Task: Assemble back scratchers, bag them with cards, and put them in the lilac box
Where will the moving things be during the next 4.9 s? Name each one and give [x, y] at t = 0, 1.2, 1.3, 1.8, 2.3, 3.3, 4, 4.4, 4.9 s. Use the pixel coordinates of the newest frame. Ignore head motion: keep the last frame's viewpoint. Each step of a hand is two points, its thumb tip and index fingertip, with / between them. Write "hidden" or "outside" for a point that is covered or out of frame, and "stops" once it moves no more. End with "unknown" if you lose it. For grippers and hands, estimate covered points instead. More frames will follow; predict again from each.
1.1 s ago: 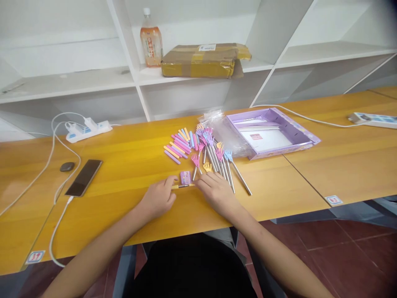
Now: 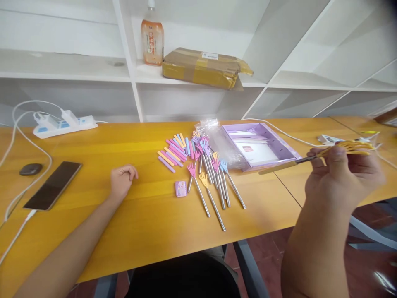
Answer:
yellow telescopic back scratcher: [310, 158] [256, 161] [257, 161] [240, 162] [215, 170] [176, 182] [157, 172] [149, 173] [141, 168]
clear plastic bag: hidden [219, 138] [220, 139] [193, 107] [135, 152] [114, 151] [125, 157] [129, 163] [118, 159]
left hand: [131, 178]/[130, 180] [131, 171]/[126, 180] [132, 170]/[126, 179] [144, 173]/[137, 173] [152, 177]/[152, 181] [148, 174]/[146, 174] [134, 165]/[132, 165] [142, 168]/[144, 171] [140, 167]/[141, 171]
right hand: [323, 148]/[334, 151] [237, 150]/[242, 149] [241, 148]/[243, 148] [214, 149]/[216, 151] unknown

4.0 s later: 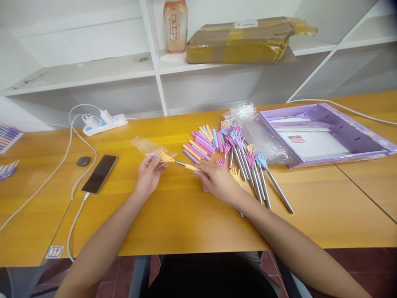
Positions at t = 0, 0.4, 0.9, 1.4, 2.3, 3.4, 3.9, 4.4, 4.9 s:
yellow telescopic back scratcher: [184, 165] [175, 166] [168, 161] [158, 158] [182, 165] [187, 162] [187, 159] [180, 205] [184, 209]
clear plastic bag: [152, 150] [156, 156] [146, 152] [158, 158] [181, 163] [188, 156] [186, 151] [180, 198] [184, 205]
left hand: [161, 157]/[159, 157] [169, 161]/[170, 163] [167, 159]/[167, 164] [180, 170]/[180, 173] [185, 181]/[188, 186] [186, 180]/[184, 194] [188, 183]/[181, 196] [171, 160]/[176, 162] [177, 165]/[176, 170]
right hand: [196, 172]/[193, 174] [192, 177]/[187, 171] [193, 172]/[195, 170] [189, 180]/[193, 176] [190, 180]/[193, 180] [186, 185]/[193, 186] [187, 183]/[191, 186] [180, 230]/[190, 233] [192, 236]/[198, 238]

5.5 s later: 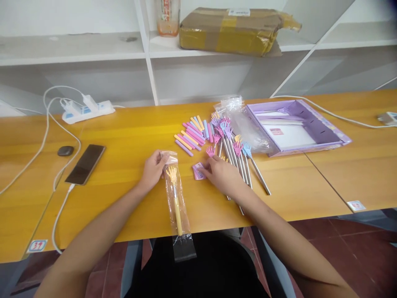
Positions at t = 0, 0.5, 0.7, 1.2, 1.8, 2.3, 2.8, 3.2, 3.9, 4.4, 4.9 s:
small pink card: [199, 171] [201, 168] [200, 164] [188, 157] [175, 151] [173, 152] [175, 157] [174, 157] [175, 155] [176, 159] [173, 156]
left hand: [170, 153]/[167, 159] [171, 155]/[167, 160] [171, 155]/[167, 160] [168, 154]/[170, 156] [170, 158]/[170, 154] [171, 157]/[171, 154] [173, 157]/[172, 156] [172, 157]/[170, 154] [171, 163]/[176, 152] [173, 162]/[166, 147] [172, 157]/[167, 151]
right hand: [200, 168]/[208, 169] [202, 166]/[207, 170] [200, 162]/[204, 166] [177, 156]/[177, 158] [176, 147]/[176, 147] [175, 150]/[174, 148] [175, 155]/[175, 155] [176, 150]/[175, 154] [175, 145]/[175, 150] [174, 143]/[178, 153] [176, 155]/[177, 157]

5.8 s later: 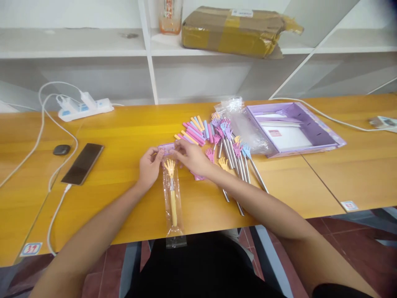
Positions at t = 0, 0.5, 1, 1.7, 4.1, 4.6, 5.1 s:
yellow telescopic back scratcher: [172, 192] [223, 135] [276, 123] stops
clear plastic bag: [172, 195] [222, 130] [276, 123] stops
small pink card: [166, 149] [224, 83] hidden hidden hidden hidden hidden
left hand: [165, 150]/[162, 156] [150, 144]/[159, 145] [155, 145]/[162, 148] unknown
right hand: [170, 152]/[174, 154] [216, 137]/[219, 140] [257, 117]/[262, 112] [303, 130]/[292, 129] [295, 135]/[288, 134] [299, 135]/[290, 133] [257, 145]/[260, 149]

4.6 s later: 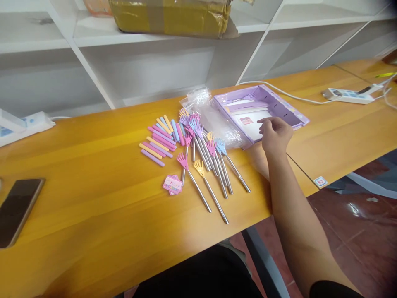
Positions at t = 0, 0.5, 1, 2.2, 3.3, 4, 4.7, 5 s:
purple handle sleeve: [153, 158] [153, 158] [146, 171] [134, 189] [129, 191] [123, 186] [125, 191] [124, 197]
purple-claw telescopic back scratcher: hidden hidden [218, 165] [176, 159] [172, 167] [162, 161] [166, 170] [164, 175]
right hand: [267, 123]/[258, 122] [228, 146]/[231, 149] [215, 150]/[216, 152] [193, 143]/[189, 148] [185, 154]/[185, 161] [175, 164]/[173, 161] [185, 162]/[178, 162] [183, 167]/[175, 167]

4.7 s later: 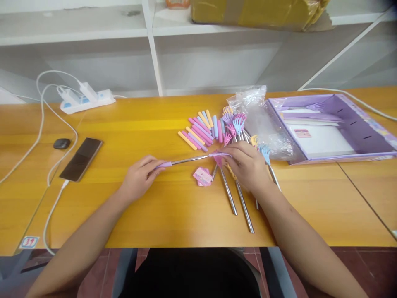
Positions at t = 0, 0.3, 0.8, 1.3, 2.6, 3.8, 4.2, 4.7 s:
purple handle sleeve: [159, 166] [158, 171] [160, 177] [163, 179] [133, 176] [132, 184] [167, 185] [159, 183]
purple-claw telescopic back scratcher: [203, 157] [201, 162] [184, 173] [184, 176] [199, 172] [213, 179] [199, 188] [193, 185]
left hand: [163, 168]/[169, 163] [165, 172]/[167, 169] [168, 178]/[170, 172] [171, 182]/[173, 175] [155, 177]/[154, 177] [152, 185]/[152, 182] [185, 189]/[185, 182] [183, 187]/[183, 183]
right hand: [224, 155]/[216, 153] [221, 159]/[213, 157] [209, 170]/[200, 168] [206, 174]/[197, 172] [250, 171]/[239, 173] [274, 178]/[265, 177] [213, 188]/[209, 187] [215, 188]/[210, 188]

